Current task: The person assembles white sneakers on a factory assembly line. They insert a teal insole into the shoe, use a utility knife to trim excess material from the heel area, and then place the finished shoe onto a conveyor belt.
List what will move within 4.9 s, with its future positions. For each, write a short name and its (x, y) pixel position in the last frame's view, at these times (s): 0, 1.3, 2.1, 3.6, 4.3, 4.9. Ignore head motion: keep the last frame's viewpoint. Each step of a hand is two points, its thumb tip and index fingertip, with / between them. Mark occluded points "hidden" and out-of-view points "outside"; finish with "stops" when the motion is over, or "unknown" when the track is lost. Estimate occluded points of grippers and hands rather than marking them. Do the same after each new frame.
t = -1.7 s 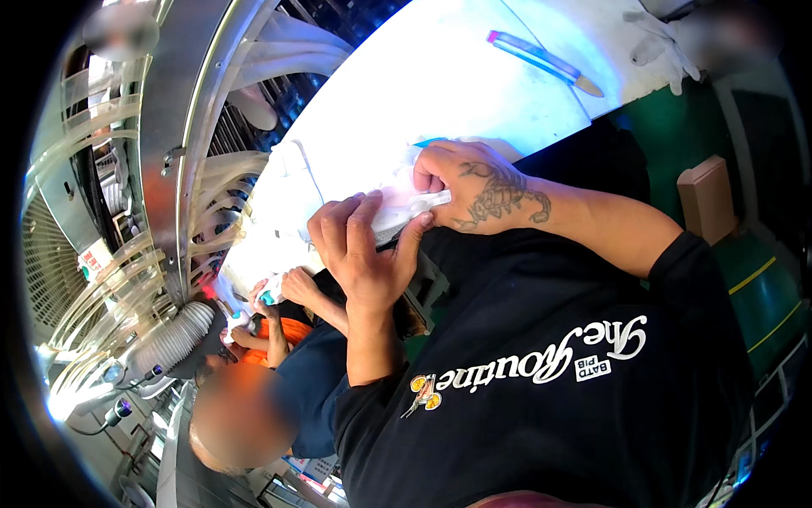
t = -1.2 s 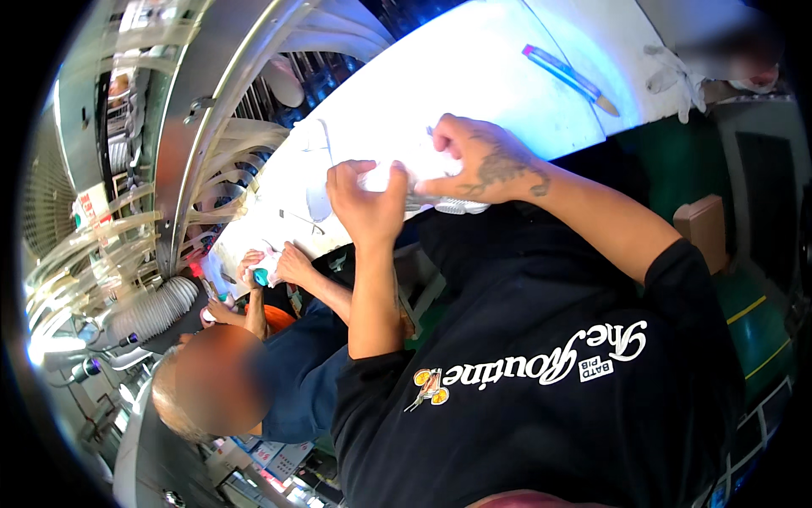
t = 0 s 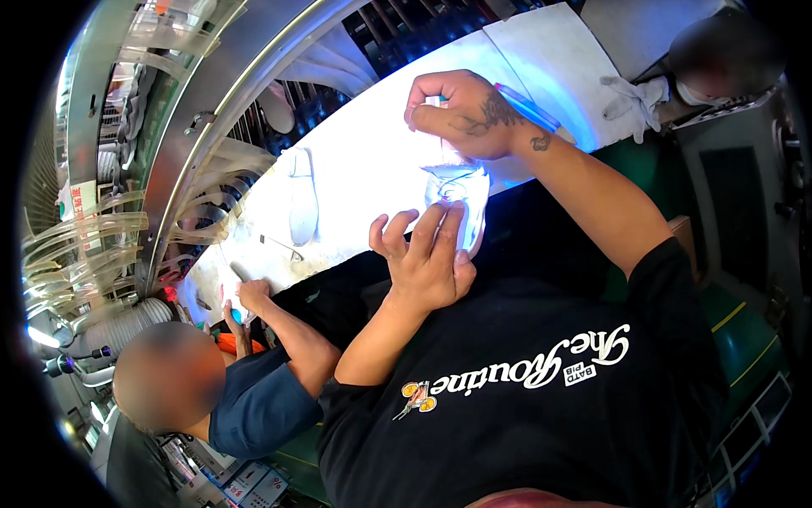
white sneaker on a teal last: (453, 175) (439, 189) (436, 193) (450, 234) (427, 218) (430, 230)
left hand: (461, 252)/(457, 208) (452, 261)/(448, 211) (448, 261)/(448, 211) (475, 264)/(436, 229) (436, 236)/(410, 202) (471, 267)/(403, 186)
right hand: (411, 122)/(417, 123) (389, 151)/(398, 145) (380, 163)/(393, 153) (458, 266)/(456, 219) (436, 244)/(435, 198) (461, 250)/(438, 198)

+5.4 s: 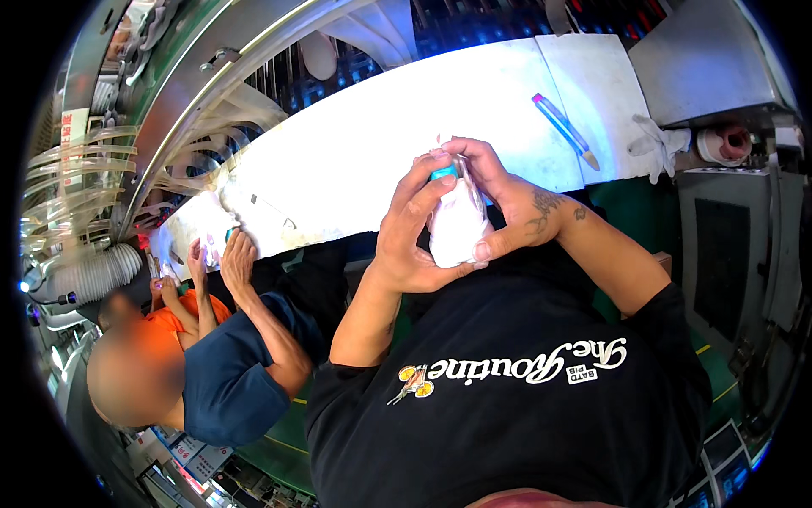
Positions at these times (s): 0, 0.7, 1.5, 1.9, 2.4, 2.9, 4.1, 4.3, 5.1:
white sneaker on a teal last: (457, 213) (471, 211) (396, 238) (389, 237) (383, 229) (383, 224) (397, 207) (443, 186) (483, 150)
blue knife-like tool with pink end: (566, 131) (566, 131) (566, 131) (566, 131) (566, 131) (566, 131) (566, 131) (566, 131) (546, 123)
left hand: (484, 258)/(459, 178) (493, 256)/(482, 175) (424, 270)/(379, 214) (410, 266)/(370, 217) (401, 252)/(372, 208) (395, 255)/(364, 211) (417, 241)/(388, 186) (454, 218)/(408, 149) (486, 188)/(478, 110)
right hand: (476, 259)/(446, 140) (460, 237)/(454, 139) (424, 259)/(417, 239) (421, 236)/(425, 217) (416, 237)/(421, 206) (417, 236)/(406, 177) (424, 193)/(419, 161) (466, 172)/(453, 144) (542, 87)/(545, 105)

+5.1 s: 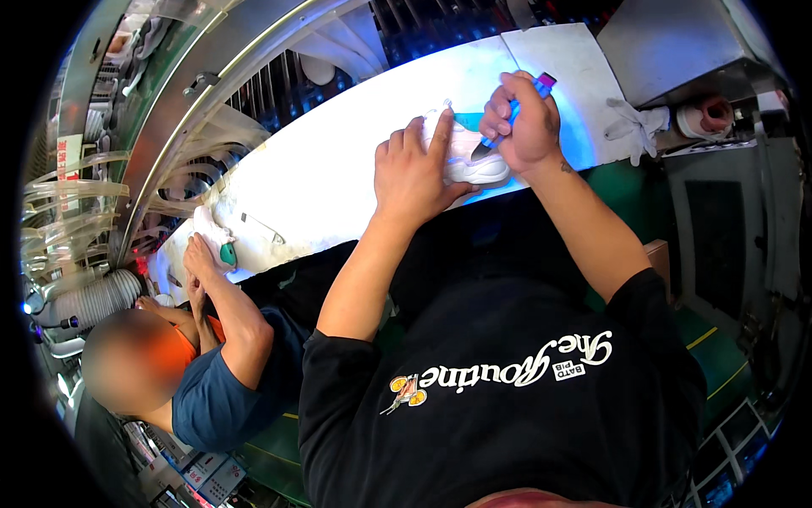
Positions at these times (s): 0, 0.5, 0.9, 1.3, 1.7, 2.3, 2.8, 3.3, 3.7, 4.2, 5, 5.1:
white sneaker on a teal last: (459, 149) (460, 153) (465, 160) (463, 158) (473, 157) (477, 162) (474, 166) (462, 176) (428, 188) (461, 171) (446, 155) (443, 155)
blue knife-like tool with pink end: (513, 113) (515, 159) (539, 155) (500, 168) (539, 122) (540, 121) (539, 157) (551, 123) (533, 117) stops
left hand: (466, 187)/(450, 111) (459, 185)/(448, 117) (458, 190)/(450, 136) (456, 183)/(450, 133) (474, 189)/(473, 136) (487, 192)/(476, 142) (487, 186)/(475, 140) (483, 200)/(450, 150) (461, 218)/(406, 165) (483, 196)/(452, 147) (438, 191)/(399, 151) (440, 188)/(399, 153)
right hand: (507, 79)/(513, 97) (507, 137)/(514, 153) (549, 121)/(552, 140) (462, 188)/(486, 121) (529, 72)/(528, 109) (526, 75)/(529, 102) (526, 120)/(535, 146) (520, 114)/(532, 102) (451, 229)/(411, 137) (457, 204)/(466, 139) (459, 174)/(480, 111) (455, 176)/(479, 111)

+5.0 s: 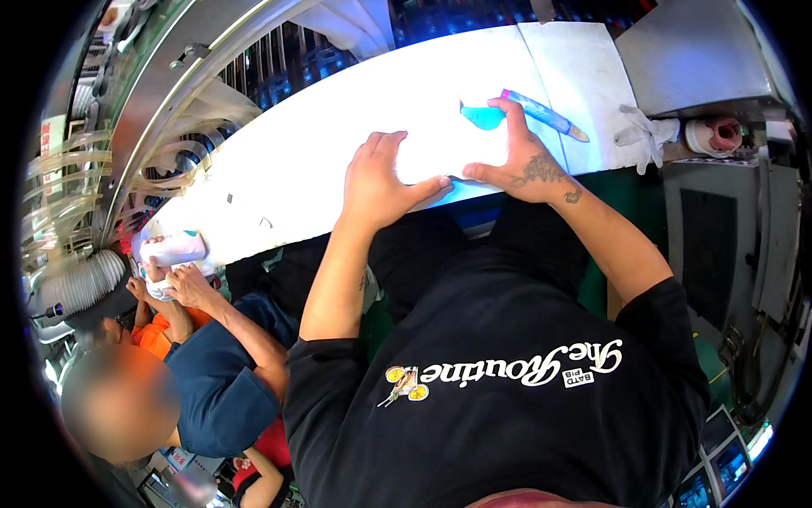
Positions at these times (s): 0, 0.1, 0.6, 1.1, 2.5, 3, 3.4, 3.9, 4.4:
white sneaker on a teal last: (450, 146) (448, 146) (453, 139) (449, 170) (366, 147) (404, 160) (412, 184) (404, 195) (403, 188)
left hand: (440, 184)/(400, 138) (442, 180)/(400, 140) (440, 162)/(406, 140) (444, 208)/(426, 108) (364, 173)/(336, 152) (377, 169)/(358, 150) (389, 184)/(369, 160) (418, 234)/(365, 164) (417, 229)/(368, 163)
right hand: (464, 167)/(490, 103) (459, 169)/(489, 103) (478, 148)/(500, 89) (470, 188)/(453, 102) (547, 130)/(557, 108) (429, 220)/(438, 141) (438, 217)/(431, 135) (429, 222)/(424, 136) (414, 217)/(421, 137)

